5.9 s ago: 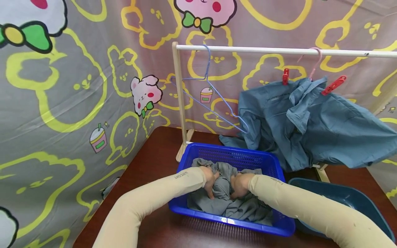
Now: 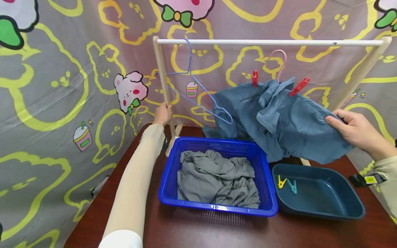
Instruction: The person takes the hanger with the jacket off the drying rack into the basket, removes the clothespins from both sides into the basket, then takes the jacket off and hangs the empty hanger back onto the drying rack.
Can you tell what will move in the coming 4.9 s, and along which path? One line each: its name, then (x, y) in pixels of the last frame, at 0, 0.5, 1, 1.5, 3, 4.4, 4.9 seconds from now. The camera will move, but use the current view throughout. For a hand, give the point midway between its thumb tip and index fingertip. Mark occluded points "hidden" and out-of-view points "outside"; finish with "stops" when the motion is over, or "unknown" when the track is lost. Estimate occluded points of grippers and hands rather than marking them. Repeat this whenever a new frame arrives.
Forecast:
blue jacket: (279, 121) (278, 134) (278, 142) (269, 144) (254, 142) stops
pink hanger: (279, 77) (271, 98) (267, 114) (251, 119) (234, 119) (242, 114) (243, 113)
red clothespin: (299, 86) (292, 106) (288, 120) (274, 126) (255, 124) (261, 121) (261, 121)
red clothespin: (255, 79) (249, 102) (245, 120) (230, 128) (215, 127) (222, 121) (223, 121)
left hand: (169, 107) (169, 107) (170, 107) (170, 107) (207, 131) (212, 132) (212, 131)
right hand: (330, 121) (325, 133) (325, 143) (311, 142) (288, 141) (265, 117) (264, 116)

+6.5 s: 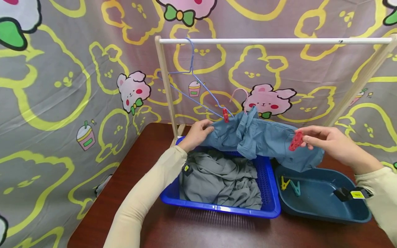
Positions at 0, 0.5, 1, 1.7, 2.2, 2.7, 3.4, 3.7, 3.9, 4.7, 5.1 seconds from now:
blue jacket: (261, 136) (261, 134) (262, 133) (262, 134) (262, 134) (262, 134) (263, 136) (263, 135) (260, 132) (256, 143) (256, 144)
pink hanger: (244, 107) (244, 104) (243, 103) (244, 103) (245, 104) (245, 104) (247, 105) (248, 106) (248, 106) (250, 98) (250, 98)
red clothespin: (297, 141) (295, 167) (298, 185) (311, 191) (308, 193) (309, 197) stops
right hand: (299, 135) (296, 164) (298, 183) (310, 187) (308, 187) unknown

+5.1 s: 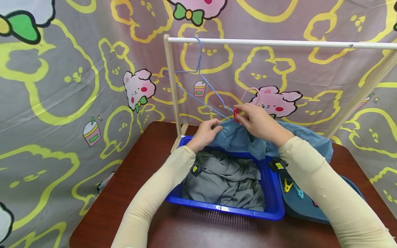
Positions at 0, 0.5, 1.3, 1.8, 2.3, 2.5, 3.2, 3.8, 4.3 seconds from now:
blue jacket: (262, 145) (262, 146) (264, 142) (265, 142) (266, 137) (267, 136) (269, 135) stops
red clothespin: (236, 115) (237, 115) (246, 119) (262, 127) (279, 137) (287, 144) (309, 167) (323, 184) (327, 185)
right hand: (235, 112) (235, 114) (246, 115) (262, 121) (280, 131) (288, 137) (309, 162) (321, 177) (325, 179)

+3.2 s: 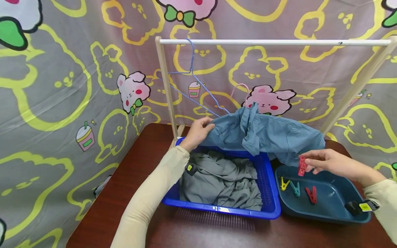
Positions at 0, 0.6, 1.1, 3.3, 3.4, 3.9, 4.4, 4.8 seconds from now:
red clothespin: (302, 165) (316, 181) (321, 183) (314, 191) stops
right hand: (303, 160) (315, 175) (320, 176) (308, 176) (305, 176) (295, 142) (273, 115) (266, 122)

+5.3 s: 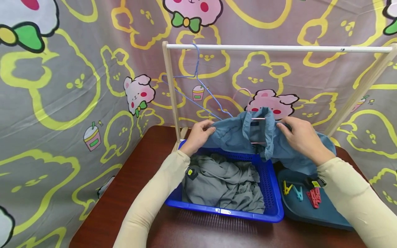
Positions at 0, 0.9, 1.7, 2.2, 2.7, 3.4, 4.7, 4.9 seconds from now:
pink hanger: (256, 118) (247, 126) (248, 123) (250, 122) (250, 122) (251, 120) (254, 123) (254, 124)
left hand: (217, 126) (231, 125) (226, 123) stops
right hand: (278, 127) (271, 131) (295, 125) (294, 123) (281, 131) (297, 125) (312, 129) (314, 128)

